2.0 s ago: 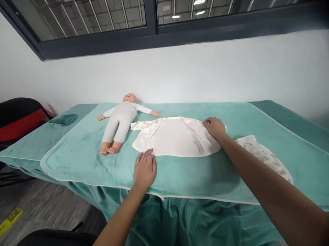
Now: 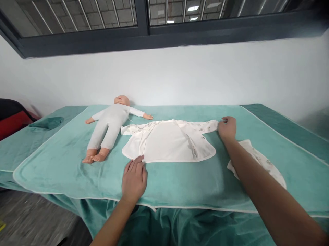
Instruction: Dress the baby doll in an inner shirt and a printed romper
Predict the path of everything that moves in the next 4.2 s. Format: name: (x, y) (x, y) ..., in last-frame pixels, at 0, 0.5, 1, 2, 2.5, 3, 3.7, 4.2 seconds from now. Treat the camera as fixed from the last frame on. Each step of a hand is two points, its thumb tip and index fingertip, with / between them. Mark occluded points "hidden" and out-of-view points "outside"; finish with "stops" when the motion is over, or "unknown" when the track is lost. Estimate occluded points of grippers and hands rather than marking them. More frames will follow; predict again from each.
baby doll: (114, 119) (114, 119) (114, 119) (111, 118) (135, 120) (166, 133) (170, 138) (165, 135)
white printed baby shirt: (169, 141) (168, 145) (168, 145) (168, 145) (168, 145) (168, 145) (158, 149) (158, 149)
left hand: (144, 168)/(147, 166) (143, 168)/(147, 166) (144, 170)/(149, 164) (112, 145)/(107, 141) (137, 156)/(131, 150) (180, 176)/(168, 161) (132, 136)/(129, 134) (137, 133)/(137, 131)
right hand: (222, 123)/(221, 117) (205, 128)/(205, 125) (195, 128)/(195, 123) (113, 105)/(115, 111) (136, 103)/(140, 107) (166, 113)/(169, 110) (140, 131)/(141, 128) (136, 124)/(142, 125)

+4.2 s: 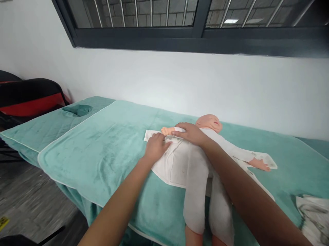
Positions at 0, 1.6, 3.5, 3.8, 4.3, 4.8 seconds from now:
baby doll: (207, 156) (207, 153) (181, 152) (188, 156) (192, 162) (192, 162)
white printed baby shirt: (179, 163) (218, 170) (214, 166) (218, 161) (208, 154) (200, 155)
left hand: (166, 141)/(166, 138) (205, 125)/(208, 128) (210, 141)/(212, 139) (226, 145)/(224, 135) (198, 128)/(201, 127) (163, 168)/(168, 162)
right hand: (172, 132)/(175, 134) (225, 147)/(222, 146) (254, 143)/(239, 144) (251, 148)/(240, 137) (264, 182)/(224, 159) (240, 178)/(221, 162)

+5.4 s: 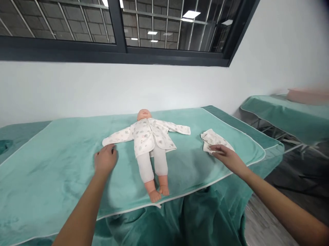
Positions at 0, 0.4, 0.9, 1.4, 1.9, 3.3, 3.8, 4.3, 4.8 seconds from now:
baby doll: (149, 143) (149, 143) (151, 142) (149, 132) stops
white printed baby shirt: (150, 135) (150, 135) (150, 135) (149, 126) (151, 124) stops
printed baby pants: (216, 141) (217, 147) (207, 150) (200, 149) (180, 154) (159, 172) (161, 191) (158, 173) (165, 206)
left hand: (114, 150)/(115, 146) (120, 164)/(121, 159) (148, 156)/(141, 146) unknown
right hand: (212, 152)/(209, 148) (210, 141)/(203, 138) (167, 151)/(167, 146) (163, 139)/(164, 137) (156, 131)/(161, 132) (159, 160)/(159, 155) (158, 159)/(150, 163) (160, 149)/(147, 154) (162, 150)/(153, 155)

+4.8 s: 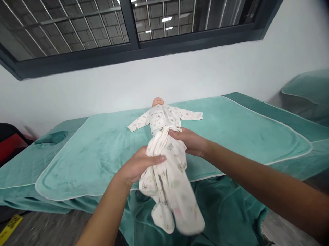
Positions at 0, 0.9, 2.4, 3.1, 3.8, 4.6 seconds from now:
printed baby pants: (169, 178) (172, 169) (173, 143) (167, 137) (163, 132) (164, 141)
left hand: (166, 156)/(169, 148) (171, 151)/(172, 152) (172, 123)/(171, 122) (159, 110)/(157, 115) (159, 120)/(160, 122) (159, 131)/(156, 133)
right hand: (168, 134)/(161, 139) (182, 153)/(181, 154) (182, 126)/(181, 125) (161, 120)/(159, 121) (163, 121)/(158, 121) (158, 134)/(157, 135)

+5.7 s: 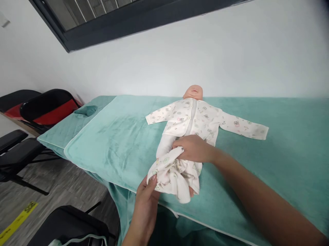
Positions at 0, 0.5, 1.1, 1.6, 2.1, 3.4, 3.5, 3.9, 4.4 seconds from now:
white printed baby shirt: (193, 120) (193, 120) (193, 120) (193, 120) (193, 120) (207, 121) (207, 122) (219, 111) (219, 111)
printed baby pants: (175, 175) (171, 163) (173, 159) (174, 166) (175, 161) (174, 162) stops
left hand: (159, 173)/(161, 165) (159, 139)/(159, 144) (166, 130)/(160, 136) (160, 154)/(159, 159) (159, 143)/(157, 148) (149, 123)/(147, 123) (148, 127)/(145, 124) (167, 139)/(164, 140) (165, 136)/(162, 137)
right hand: (176, 155)/(178, 156) (176, 143)/(177, 145) (185, 139)/(175, 133) (174, 148)/(177, 147) (178, 142)/(180, 142) (242, 129)/(236, 133) (246, 130)/(250, 137) (198, 140)/(200, 143) (201, 150)/(199, 148)

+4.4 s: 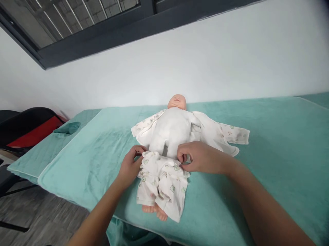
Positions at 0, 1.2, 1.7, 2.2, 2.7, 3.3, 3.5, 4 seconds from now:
baby doll: (170, 138) (170, 138) (168, 133) (169, 135) (173, 136) (173, 128) stops
printed baby pants: (163, 182) (164, 175) (162, 170) (164, 171) (171, 170) (173, 166) (180, 164) (178, 163)
left hand: (147, 154)/(144, 155) (154, 160)/(155, 155) unknown
right hand: (184, 167)/(183, 166) (187, 147)/(196, 148) (185, 152)/(187, 156) (186, 155)/(180, 156) (190, 148)/(190, 148) (192, 134)/(188, 130) (198, 128)/(194, 126) (191, 127)/(191, 130)

